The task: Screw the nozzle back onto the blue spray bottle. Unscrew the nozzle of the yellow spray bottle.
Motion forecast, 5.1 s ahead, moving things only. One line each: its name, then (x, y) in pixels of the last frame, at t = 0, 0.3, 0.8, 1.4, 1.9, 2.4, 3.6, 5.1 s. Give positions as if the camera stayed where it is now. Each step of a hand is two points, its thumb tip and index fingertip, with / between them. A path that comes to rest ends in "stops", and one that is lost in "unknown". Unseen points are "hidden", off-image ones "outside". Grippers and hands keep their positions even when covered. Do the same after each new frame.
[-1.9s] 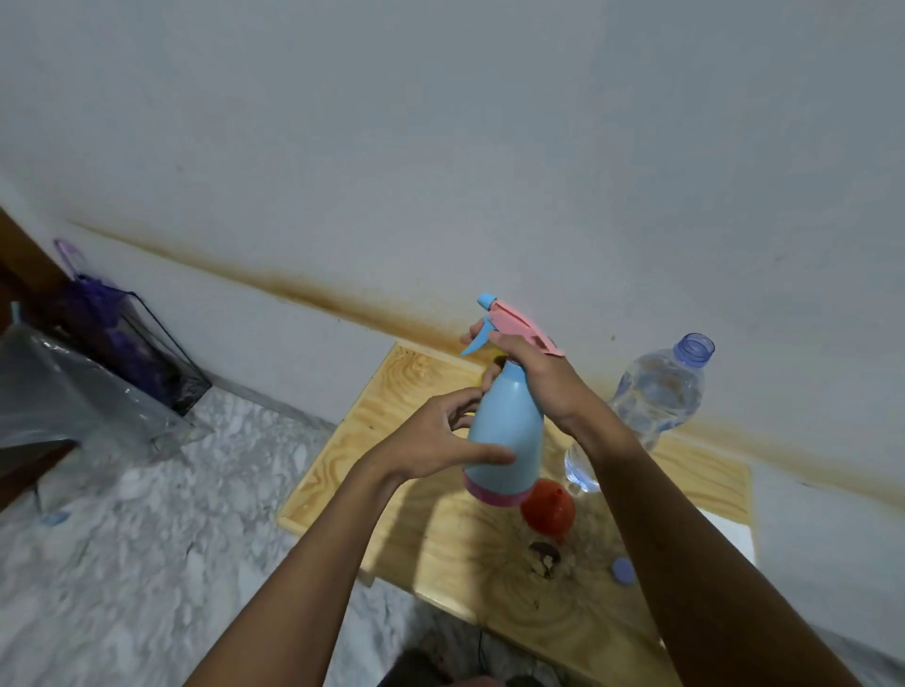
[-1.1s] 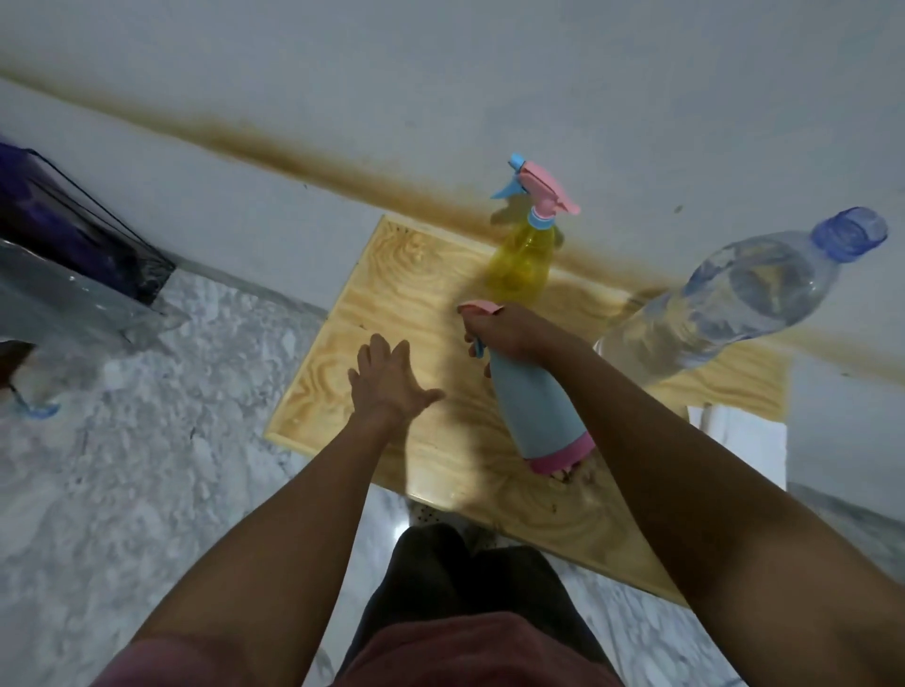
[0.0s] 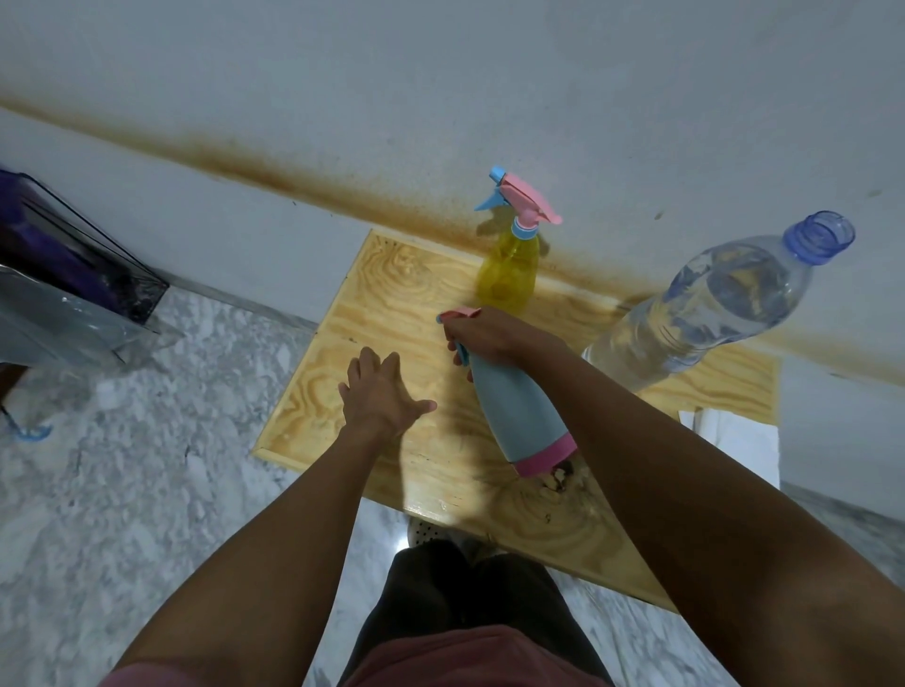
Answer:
blue spray bottle: (515, 408) (514, 403) (514, 407) (508, 419) (504, 422) (507, 431) (416, 283) (417, 238)
yellow translucent bottle: (509, 271) (509, 271) (509, 271) (509, 271) (509, 271) (509, 271) (509, 271) (483, 286)
pink spray nozzle with blue collar and tube: (522, 200) (522, 200) (522, 200) (522, 200) (522, 200) (522, 200) (522, 200) (539, 176)
left hand: (437, 402)/(395, 363) (437, 402)/(395, 359) (438, 401)/(396, 364) (437, 403)/(397, 364) (437, 402)/(397, 362) (437, 403)/(396, 361) (442, 305)/(423, 262) (525, 310)/(501, 242)
right hand: (445, 325)/(441, 336) (443, 322)/(440, 333) (439, 323)/(441, 343) (436, 328)/(438, 350) (437, 333)/(436, 356) (442, 338)/(441, 363) (407, 249)/(414, 227) (500, 227)/(514, 245)

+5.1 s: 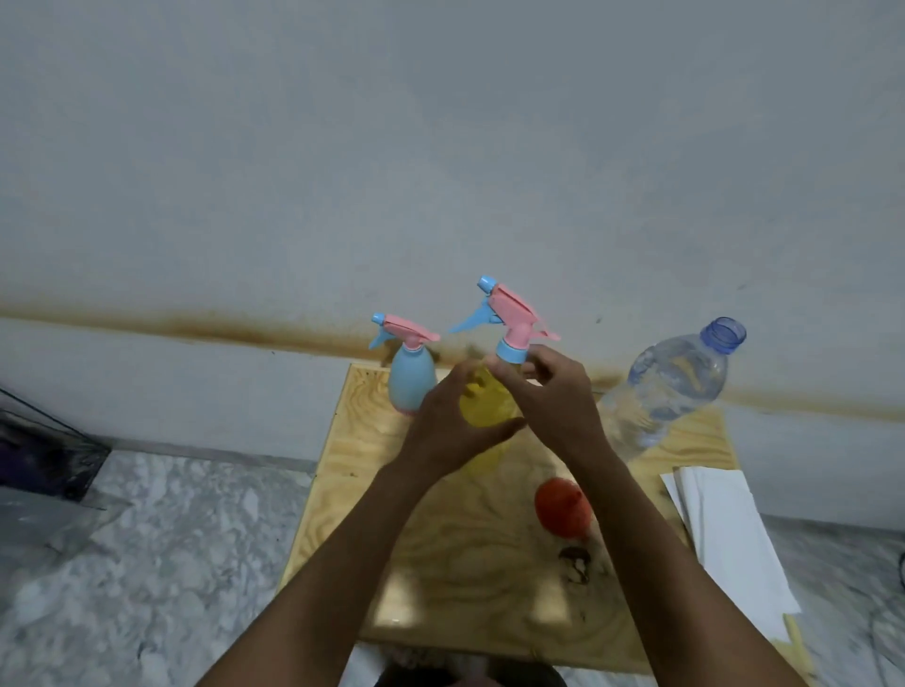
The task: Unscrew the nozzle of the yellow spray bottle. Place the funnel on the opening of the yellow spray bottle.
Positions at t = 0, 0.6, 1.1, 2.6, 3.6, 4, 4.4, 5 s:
yellow translucent bottle: (486, 409) (493, 436) (498, 426) (481, 391) (463, 446) (468, 476) (482, 490) (506, 505)
pink spray nozzle with blue collar and tube: (511, 314) (517, 299) (517, 291) (519, 254) (514, 406) (508, 437) (517, 450) (517, 450)
left hand: (525, 423)/(489, 368) (532, 434)/(510, 368) (532, 421)/(518, 364) (517, 394)/(491, 345) (491, 461)/(461, 413) (495, 491)/(461, 441) (510, 505)/(471, 459) (537, 516)/(498, 479)
right hand: (492, 360)/(506, 372) (503, 346)/(495, 351) (509, 338)/(531, 308) (513, 297)/(507, 286) (517, 421)/(514, 433) (508, 452)/(509, 458) (557, 480)/(564, 465) (580, 499)/(583, 490)

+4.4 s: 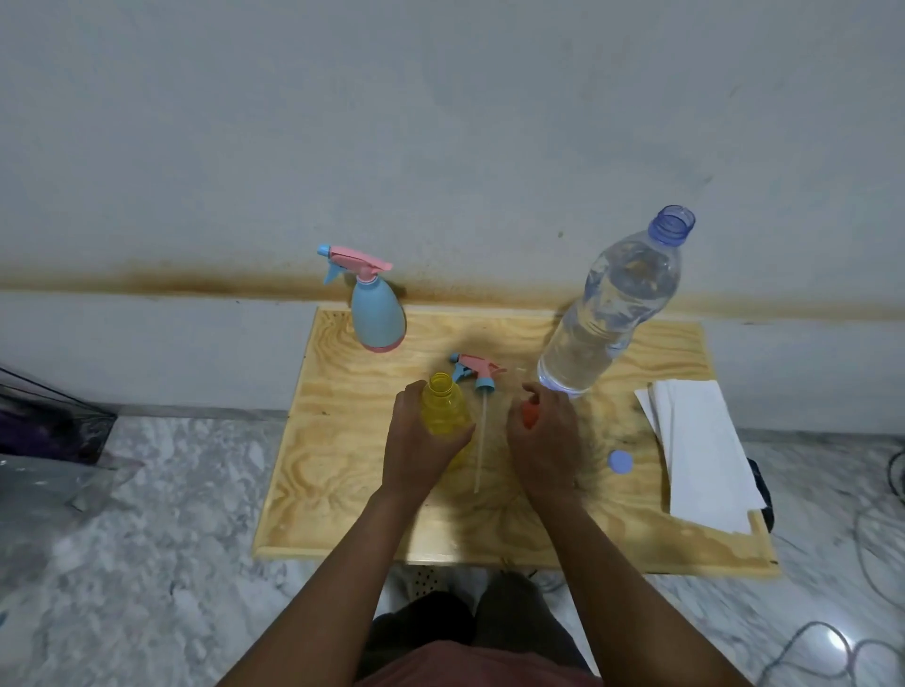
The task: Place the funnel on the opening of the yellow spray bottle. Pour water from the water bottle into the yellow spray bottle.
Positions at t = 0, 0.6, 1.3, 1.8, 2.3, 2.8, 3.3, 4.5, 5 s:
yellow translucent bottle: (444, 415) (465, 426) stops
red-orange funnel: (530, 414) (540, 430) (542, 359) (496, 371) (484, 384) (483, 385) (493, 386) (489, 388) (485, 392)
large clear water bottle: (612, 307) (612, 307) (612, 307) (612, 307) (612, 307) (612, 307) (617, 316) (631, 396) (621, 486)
left hand: (473, 427)/(433, 387) (500, 436)/(460, 403) (477, 363)/(484, 381) (439, 349)/(453, 373) (437, 362)/(441, 391) (439, 355)/(444, 366) (442, 355)/(448, 350) (439, 360)/(440, 347) (437, 364)/(440, 349)
right hand: (521, 401)/(529, 386) (547, 419)/(553, 410) (545, 359)/(556, 381) (519, 332)/(509, 320) (507, 363)/(499, 347) (611, 333)/(668, 314) (587, 307)/(655, 277) (621, 358)/(618, 296) (585, 436)/(561, 379)

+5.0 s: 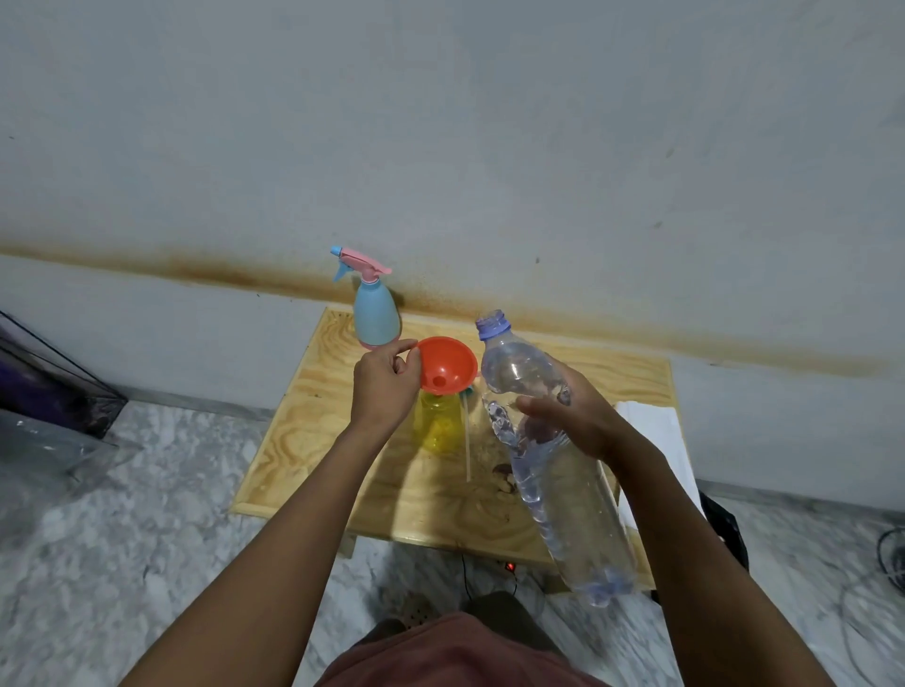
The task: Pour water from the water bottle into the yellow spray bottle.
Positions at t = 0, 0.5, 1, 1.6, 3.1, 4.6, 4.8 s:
large clear water bottle: (549, 453) (547, 480) (552, 491) (556, 496) (560, 492) (553, 482) (547, 471)
right hand: (517, 400)/(508, 360) (502, 417)/(492, 400) (496, 417)/(488, 414) (490, 416)/(488, 421) (498, 415)/(508, 428) (489, 420)/(487, 406) (494, 413)/(483, 380)

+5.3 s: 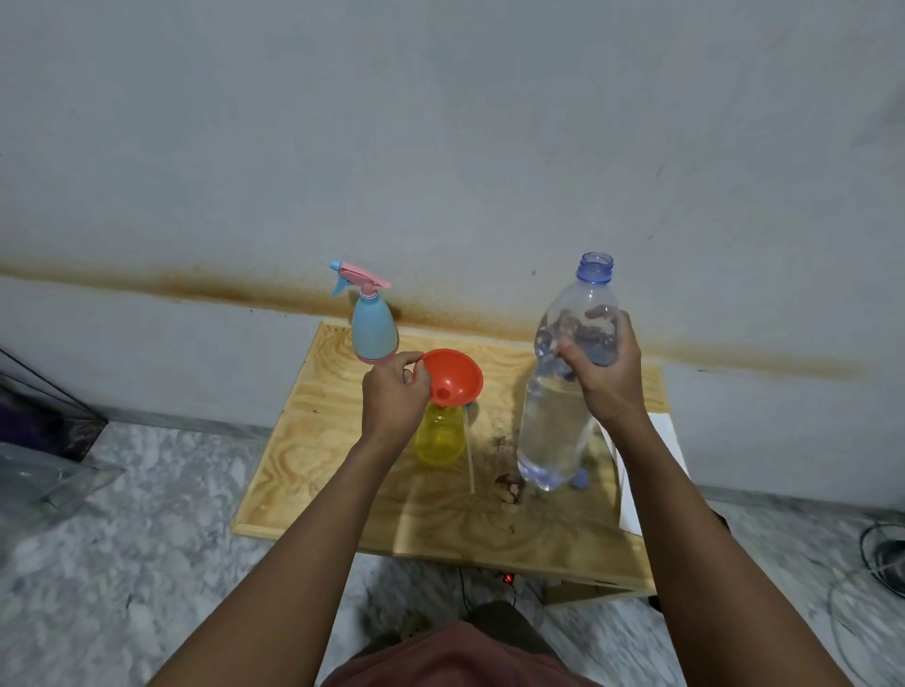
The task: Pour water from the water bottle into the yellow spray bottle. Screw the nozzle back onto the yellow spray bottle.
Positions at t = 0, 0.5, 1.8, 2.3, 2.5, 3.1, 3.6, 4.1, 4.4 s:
pink spray nozzle with blue collar and tube: hidden hidden hidden (450, 380) (450, 380) (450, 380) (450, 380) (453, 374) (452, 337)
red-orange funnel: (451, 377) (452, 379) (457, 373) (476, 375) (503, 402) (518, 434) (508, 454) stops
large clear water bottle: (568, 375) (561, 336) (565, 328) stops
left hand: (419, 360)/(423, 350) (421, 361)/(424, 352) (448, 421)/(437, 384) (448, 416)/(439, 391) (447, 414)/(438, 391) (448, 414)/(441, 392) (450, 428)/(430, 391) (461, 436)/(438, 400) (457, 434)/(437, 396)
right hand: (558, 340)/(581, 316) (545, 309)/(594, 296) (486, 377)/(484, 385) (500, 379)/(501, 381) (533, 408)/(537, 410) (532, 456)/(538, 447) (512, 418)/(513, 405) (450, 398)/(456, 404) (460, 361)/(464, 379)

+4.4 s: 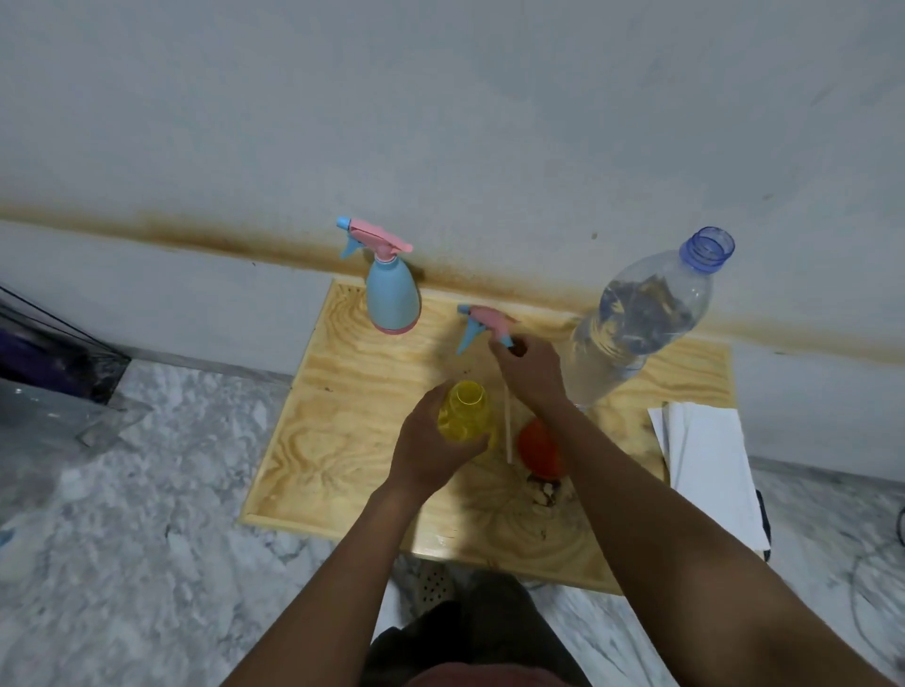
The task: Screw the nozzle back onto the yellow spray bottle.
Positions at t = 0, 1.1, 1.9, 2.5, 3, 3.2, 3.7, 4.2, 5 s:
yellow translucent bottle: (464, 416) (413, 373) (432, 368) (450, 371) (448, 369) (448, 367) (460, 356) (467, 360) (473, 367)
pink spray nozzle with blue collar and tube: (488, 323) outside (455, 211) (485, 197) (502, 196) (499, 197) (536, 179) (512, 199) (519, 194)
left hand: (489, 435)/(465, 387) (446, 383)/(423, 312) (476, 359)/(457, 296) (490, 353)/(474, 280) (496, 351)/(474, 279) (492, 351)/(476, 284) (504, 336)/(491, 265) (508, 337)/(495, 273) (520, 348)/(509, 271)
right hand: (494, 342)/(498, 363) (625, 98)/(595, 84) (459, 246)/(453, 224) (470, 244)/(457, 226) (458, 240)/(489, 248) (481, 246)/(457, 231) (490, 229)/(468, 225) (477, 244)/(502, 224) (508, 242)/(487, 243)

